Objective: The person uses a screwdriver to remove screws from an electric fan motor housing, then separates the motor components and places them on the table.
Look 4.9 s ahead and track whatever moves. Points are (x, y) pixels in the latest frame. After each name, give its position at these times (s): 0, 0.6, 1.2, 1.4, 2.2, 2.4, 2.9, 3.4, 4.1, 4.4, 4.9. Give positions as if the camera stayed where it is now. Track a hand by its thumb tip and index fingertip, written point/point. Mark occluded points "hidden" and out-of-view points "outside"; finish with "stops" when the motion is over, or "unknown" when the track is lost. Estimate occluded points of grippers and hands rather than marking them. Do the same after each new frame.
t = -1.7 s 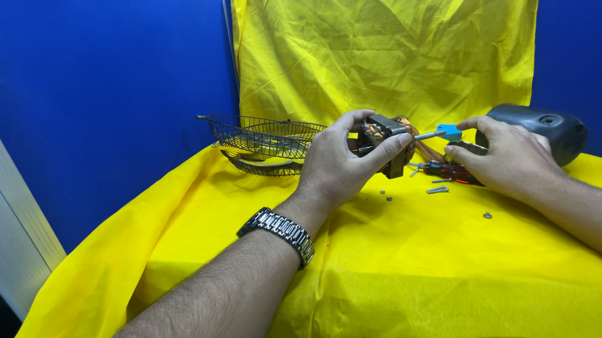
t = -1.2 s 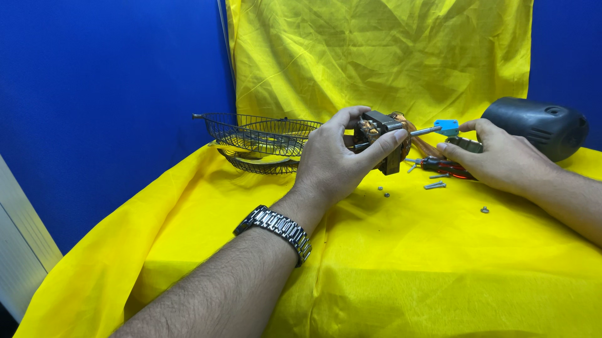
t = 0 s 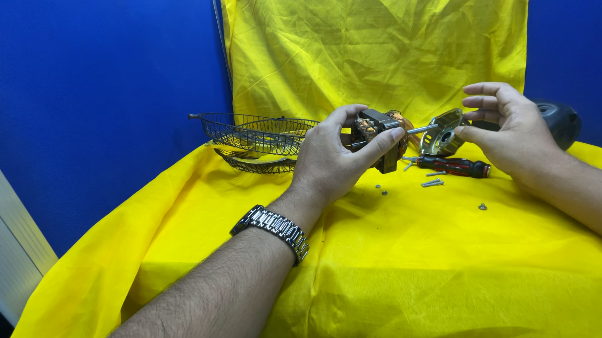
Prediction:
shiny metal front motor end cover: (443, 134) (443, 133) (441, 133) (441, 132) (472, 100) (456, 111) (432, 125) (432, 124) (431, 125) (431, 124) (428, 128)
right hand: (459, 132)/(467, 95) (448, 131)/(451, 110) (436, 154)/(446, 115) (440, 156)/(445, 114) (495, 84)/(474, 89) (478, 97)/(458, 96) (455, 112)/(424, 105) (456, 107)/(422, 102) (460, 105)/(416, 108) (462, 102)/(417, 107) (455, 106)/(413, 106)

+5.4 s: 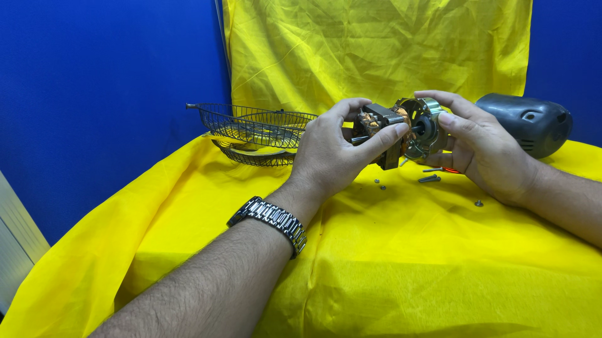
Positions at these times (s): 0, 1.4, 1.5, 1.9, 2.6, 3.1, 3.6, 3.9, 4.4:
motor stator with copper windings and shaft: (383, 133) (391, 139) (391, 139) (393, 142) (392, 145) stops
shiny metal front motor end cover: (420, 128) (418, 136) (418, 136) (419, 139) (417, 141) (415, 138) (416, 140) stops
left hand: (402, 134)/(368, 107) (406, 138)/(378, 113) (405, 137)/(380, 114) (408, 138)/(388, 118) (407, 140)/(393, 125) (402, 132)/(354, 93) (402, 134)/(359, 95) stops
right hand: (445, 114)/(417, 98) (426, 138)/(411, 110) (426, 138)/(411, 109) (424, 143)/(409, 113) (424, 147)/(407, 114) (423, 139)/(403, 113) (424, 143)/(407, 112) (422, 142)/(405, 116) (421, 141)/(404, 119)

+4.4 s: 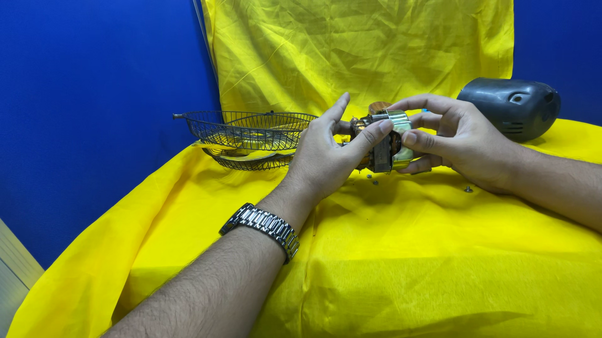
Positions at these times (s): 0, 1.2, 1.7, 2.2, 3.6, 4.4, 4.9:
motor stator with copper windings and shaft: (378, 144) (383, 141) (388, 141) (405, 117) (400, 132) stops
shiny metal front motor end cover: (400, 136) (411, 138) (414, 134) (434, 113) (427, 127) stops
shiny metal rear motor end cover: hidden (296, 162) hidden hidden (332, 164) (342, 161) (338, 161)
left hand: (386, 130)/(343, 95) (408, 146)/(358, 100) (391, 121)/(330, 88) (378, 165)/(335, 131) (347, 176)/(304, 140) (350, 170)/(316, 106) (347, 167)/(309, 135)
right hand: (405, 133)/(388, 113) (397, 162)/(382, 105) (400, 152)/(386, 109) (415, 127)/(416, 87) (409, 153)/(408, 102) stops

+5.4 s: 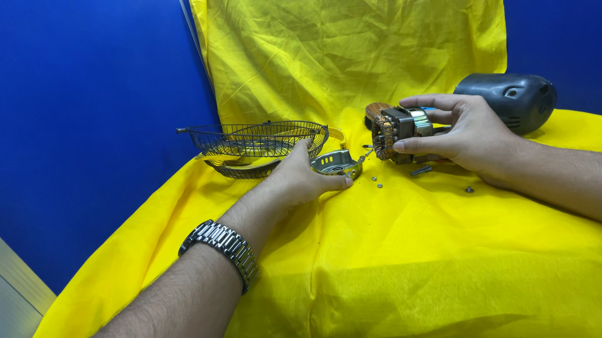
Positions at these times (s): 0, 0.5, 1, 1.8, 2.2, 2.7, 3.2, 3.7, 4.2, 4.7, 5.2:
shiny metal front motor end cover: (420, 127) (420, 128) (421, 123) (423, 122) (419, 125) (413, 131) (411, 135) (409, 137) (409, 138) (415, 133) (419, 125)
shiny metal rear motor end cover: (337, 166) (345, 164) (333, 139) (345, 132) (337, 131) (359, 146) (371, 151) (373, 151) (373, 152) (377, 144) (383, 124)
left hand: (350, 185)/(307, 140) (365, 181)/(313, 149) (352, 160)/(313, 102) (367, 155)/(332, 86) (316, 109)/(318, 111) (338, 115)/(350, 138) (354, 124)/(354, 142) (361, 127)/(357, 144) (366, 127)/(354, 140) (382, 133)/(368, 131) (434, 168)/(367, 120)
right hand: (402, 148)/(399, 106) (403, 150)/(399, 108) (404, 142)/(399, 105) (405, 140)/(400, 104) (403, 146)/(399, 104) (399, 158)/(388, 112) (396, 163)/(383, 116) (397, 164)/(383, 117) (397, 164)/(382, 117) (400, 156)/(390, 112) (404, 140)/(398, 100)

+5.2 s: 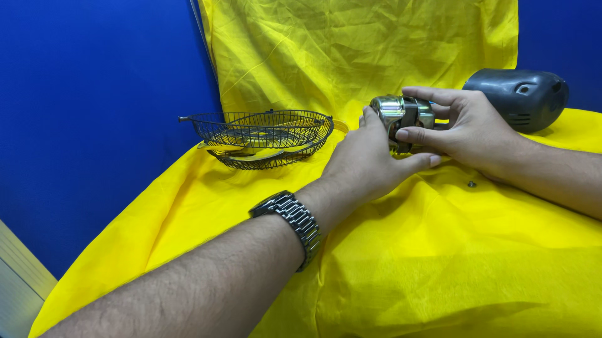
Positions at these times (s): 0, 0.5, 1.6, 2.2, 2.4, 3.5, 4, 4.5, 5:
motor stator with copper windings and shaft: (407, 122) (401, 104) (341, 103) (342, 104) (341, 105) (362, 106) (376, 110) (388, 113) (390, 113)
shiny metal front motor end cover: (424, 119) (418, 106) (357, 100) (359, 102) (359, 102) (381, 105) (394, 112) (406, 118) (408, 119)
shiny metal rear motor end cover: (388, 117) (386, 94) (326, 100) (328, 100) (327, 101) (349, 99) (362, 101) (375, 101) (379, 101)
long silver bolt: (423, 165) (423, 165) (423, 165) (428, 166) (426, 167) (440, 87) (436, 78) (432, 79) (419, 91)
left hand: (439, 162)/(372, 114) (436, 129)/(379, 97) (377, 111)/(336, 106) (376, 115)/(338, 109) (376, 115)/(338, 109) (395, 119)/(359, 109) (405, 128)/(371, 107) (414, 139)/(382, 96) (415, 143)/(382, 91)
right hand: (408, 134)/(403, 94) (477, 60)/(432, 58) (421, 116)/(417, 119) (423, 166)/(412, 156) (424, 169)/(414, 156) (456, 86)/(452, 77) (455, 83)/(455, 71) (453, 83)/(453, 70) (440, 97)/(440, 70)

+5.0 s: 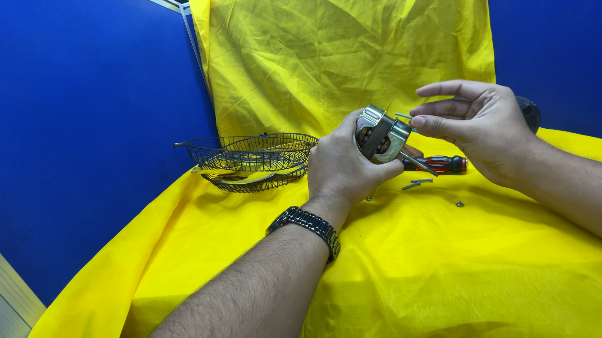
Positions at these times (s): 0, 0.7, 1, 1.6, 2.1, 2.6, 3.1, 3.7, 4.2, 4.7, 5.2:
motor stator with copper windings and shaft: (378, 136) (375, 136) (376, 136) (378, 137) (379, 139) (384, 142) (388, 137) (394, 135) (388, 136) stops
shiny metal front motor end cover: (395, 142) (392, 141) (393, 141) (394, 144) (395, 146) (399, 153) (398, 152) (399, 153) (394, 153) stops
shiny metal rear motor end cover: (367, 125) (364, 124) (365, 124) (367, 126) (367, 130) (376, 129) (382, 119) (387, 118) (384, 119) stops
long silver bolt: (404, 116) (404, 124) (403, 122) (405, 122) (402, 127) (404, 136) hidden hidden hidden hidden hidden
left hand: (403, 164)/(370, 116) (400, 162)/(366, 114) (401, 162)/(366, 114) (404, 165)/(372, 122) (405, 168)/(376, 130) (406, 173)/(381, 124) (406, 170)/(381, 106) (412, 167)/(377, 103) (414, 163)/(375, 103) (408, 166)/(371, 107) (413, 160)/(377, 102)
right hand: (424, 121)/(423, 96) (421, 124)/(418, 92) (423, 121)/(419, 90) (424, 120)/(419, 103) (420, 129)/(417, 115) (417, 137)/(406, 119) (413, 136)/(396, 115) (408, 142)/(402, 117) (408, 144)/(418, 125) (410, 146)/(403, 134) (407, 136)/(416, 114)

